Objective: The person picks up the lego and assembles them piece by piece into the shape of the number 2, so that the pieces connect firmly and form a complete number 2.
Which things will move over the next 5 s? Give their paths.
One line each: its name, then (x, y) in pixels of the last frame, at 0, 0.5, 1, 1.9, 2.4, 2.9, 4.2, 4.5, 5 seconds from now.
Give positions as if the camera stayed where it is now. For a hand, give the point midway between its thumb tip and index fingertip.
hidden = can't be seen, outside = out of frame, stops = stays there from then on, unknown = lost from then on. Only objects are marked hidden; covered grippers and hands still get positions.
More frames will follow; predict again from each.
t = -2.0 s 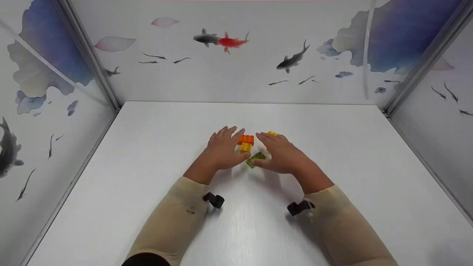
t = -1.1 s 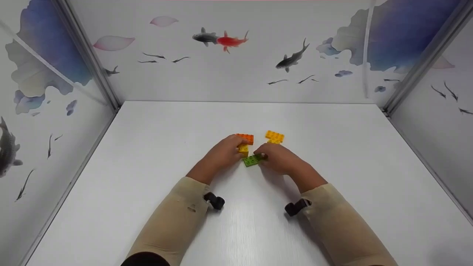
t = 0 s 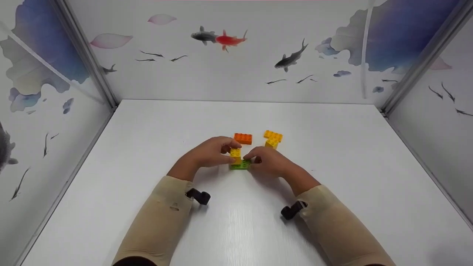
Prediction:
right hand: (250, 164) (249, 163) (250, 164) (250, 163) (250, 146) (246, 140) (257, 138) (259, 140) (254, 144)

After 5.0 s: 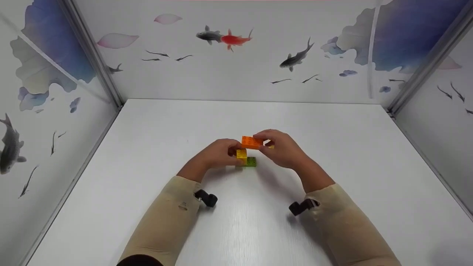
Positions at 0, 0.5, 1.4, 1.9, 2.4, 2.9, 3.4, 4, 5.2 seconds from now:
orange long lego brick: (252, 143) (249, 146) (247, 150) stops
right hand: (259, 144) (256, 147) (254, 151) (253, 152) (254, 153) (256, 151) (274, 136) (283, 136) (280, 143)

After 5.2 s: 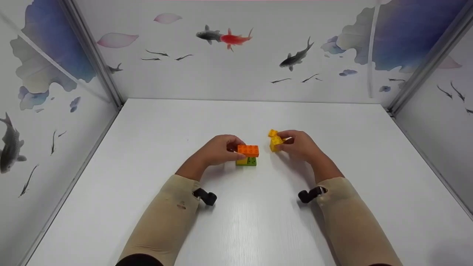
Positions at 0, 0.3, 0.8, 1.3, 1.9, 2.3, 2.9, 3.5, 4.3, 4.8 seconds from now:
yellow square lego brick: (276, 143) (274, 141) (267, 138) (260, 141) (255, 144) stops
right hand: (280, 142) (278, 140) (271, 137) (264, 139) (260, 141) (259, 143) (259, 143) (259, 143) (278, 130) (282, 131)

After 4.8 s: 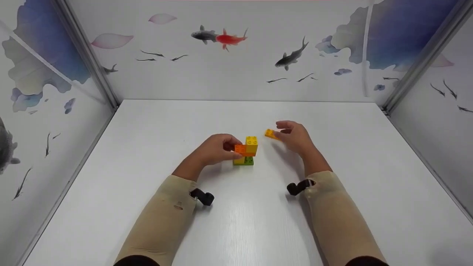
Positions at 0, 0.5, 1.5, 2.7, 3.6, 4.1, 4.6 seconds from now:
golden yellow long lego brick: (273, 134) (276, 134) (276, 131) (250, 133) (246, 138) stops
right hand: (278, 130) (283, 135) (284, 133) (259, 135) (255, 140) stops

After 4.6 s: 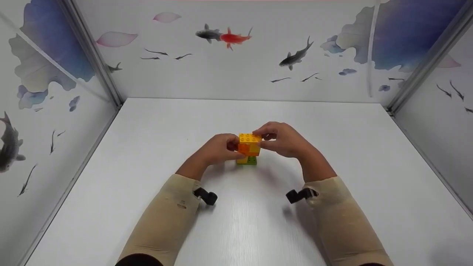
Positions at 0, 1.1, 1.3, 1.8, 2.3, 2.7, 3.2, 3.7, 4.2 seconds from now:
yellow square lego brick: (242, 160) (242, 161) (242, 160) (243, 159) (245, 156) (247, 153) (246, 148) stops
orange long lego brick: (247, 150) (246, 150) (247, 150) (248, 148) (250, 146) (251, 143) stops
yellow square lego brick: (254, 148) (255, 148) (255, 147) (255, 145) (257, 140) (258, 136) (256, 131) (256, 135) (255, 135)
golden yellow long lego brick: (250, 138) (250, 138) (250, 138) (251, 135) (253, 131) (253, 126) (252, 123) (250, 131) (250, 131)
left hand: (246, 153) (247, 152) (247, 152) (247, 150) (247, 146) (246, 143) (246, 142) (247, 145) (240, 134)

